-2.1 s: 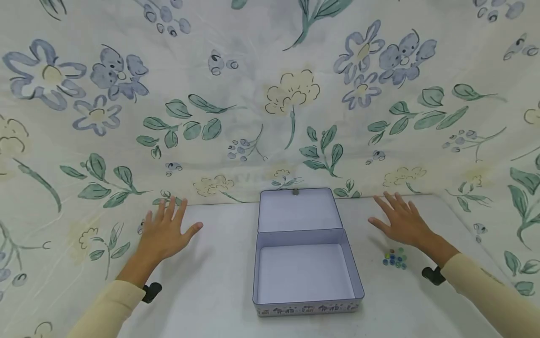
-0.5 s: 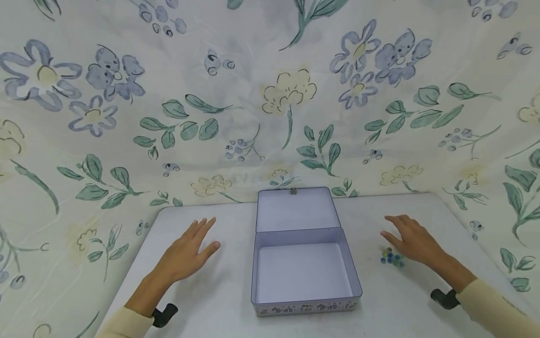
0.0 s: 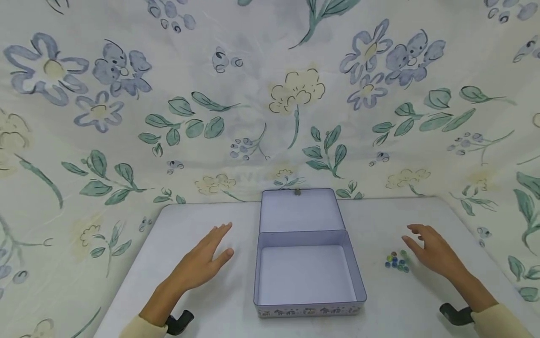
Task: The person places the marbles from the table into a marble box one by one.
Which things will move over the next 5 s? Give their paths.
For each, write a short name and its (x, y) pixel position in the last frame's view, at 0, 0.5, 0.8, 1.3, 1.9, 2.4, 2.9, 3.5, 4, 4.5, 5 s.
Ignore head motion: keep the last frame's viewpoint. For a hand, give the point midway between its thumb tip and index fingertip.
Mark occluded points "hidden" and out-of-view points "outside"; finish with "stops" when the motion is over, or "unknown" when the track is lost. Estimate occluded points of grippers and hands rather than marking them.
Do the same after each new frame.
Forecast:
light green glass marble: (403, 253) (403, 253) (403, 253) (403, 253) (403, 252) (402, 253) (402, 254) (401, 254) (400, 249) (392, 246) (367, 243)
left hand: (221, 234) (230, 243) (237, 248) (245, 252) (247, 257) stops
right hand: (389, 232) (388, 238) (390, 243) (387, 246) (386, 251) (386, 251) (385, 252) (386, 249) (386, 245) (378, 243) (352, 240)

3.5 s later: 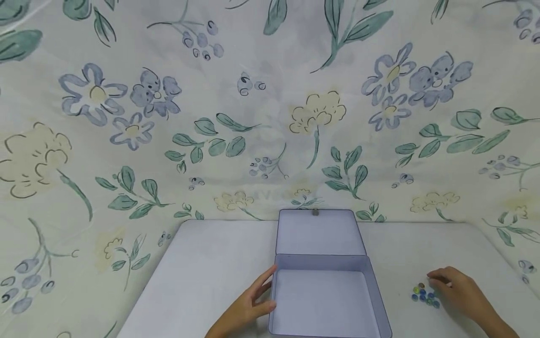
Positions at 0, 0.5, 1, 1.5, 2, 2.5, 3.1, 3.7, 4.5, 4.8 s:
light green glass marble: (431, 283) (429, 277) (420, 274) (393, 269) (372, 269) (354, 268) (328, 260) (311, 264) (306, 278) (308, 280)
right hand: (413, 276) (413, 271) (404, 269) (375, 265) (354, 266) (337, 267) (312, 258) (295, 264) (291, 276) (293, 279)

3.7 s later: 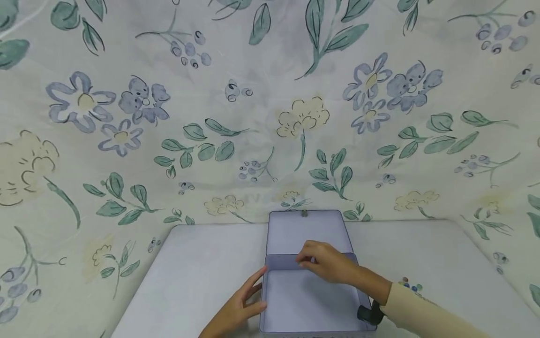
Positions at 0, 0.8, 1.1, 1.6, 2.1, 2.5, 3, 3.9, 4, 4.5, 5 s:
light green glass marble: (300, 263) (296, 277) (297, 279) (299, 287) (303, 292) (304, 292) (304, 291) (313, 300) stops
right hand: (285, 264) (282, 276) (283, 279) (286, 284) (289, 289) (289, 288) (287, 286) (312, 255) (323, 250) (358, 251) (383, 258)

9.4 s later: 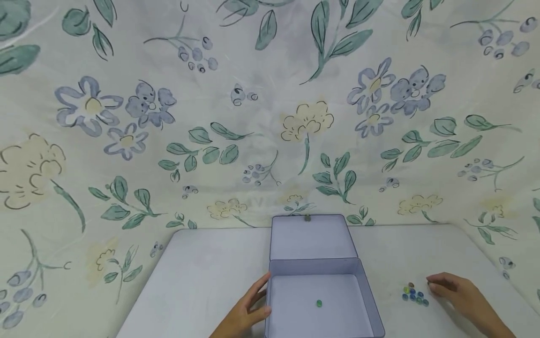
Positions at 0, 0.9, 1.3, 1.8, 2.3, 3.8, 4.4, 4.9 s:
green glass marble: (429, 284) (389, 260) (363, 256) (342, 255) (328, 254) (310, 259) (300, 278) (303, 286)
right hand: (409, 280) (372, 257) (347, 253) (327, 253) (313, 251) (295, 258) (287, 278) (290, 286)

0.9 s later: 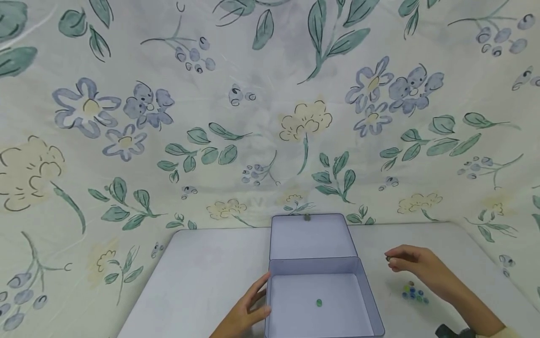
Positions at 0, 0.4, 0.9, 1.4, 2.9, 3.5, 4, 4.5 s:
green glass marble: (388, 259) (362, 255) (341, 254) (327, 253) (309, 259) (300, 278) (303, 286) (304, 298)
right hand: (371, 256) (347, 253) (327, 253) (312, 251) (295, 258) (286, 278) (289, 285) (290, 295)

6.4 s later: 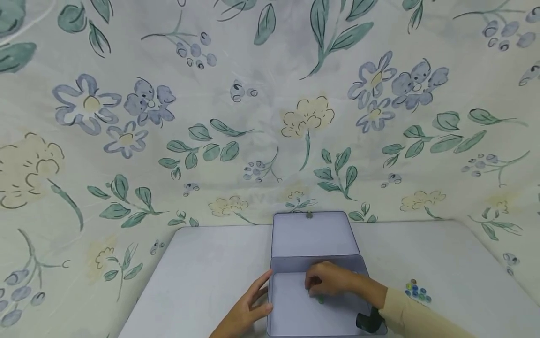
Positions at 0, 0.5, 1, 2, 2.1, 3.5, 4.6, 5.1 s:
green glass marble: (310, 294) (319, 302) stops
right hand: (294, 288) (292, 278) (326, 256) (392, 268) (399, 272) (406, 293) (407, 295) (409, 299)

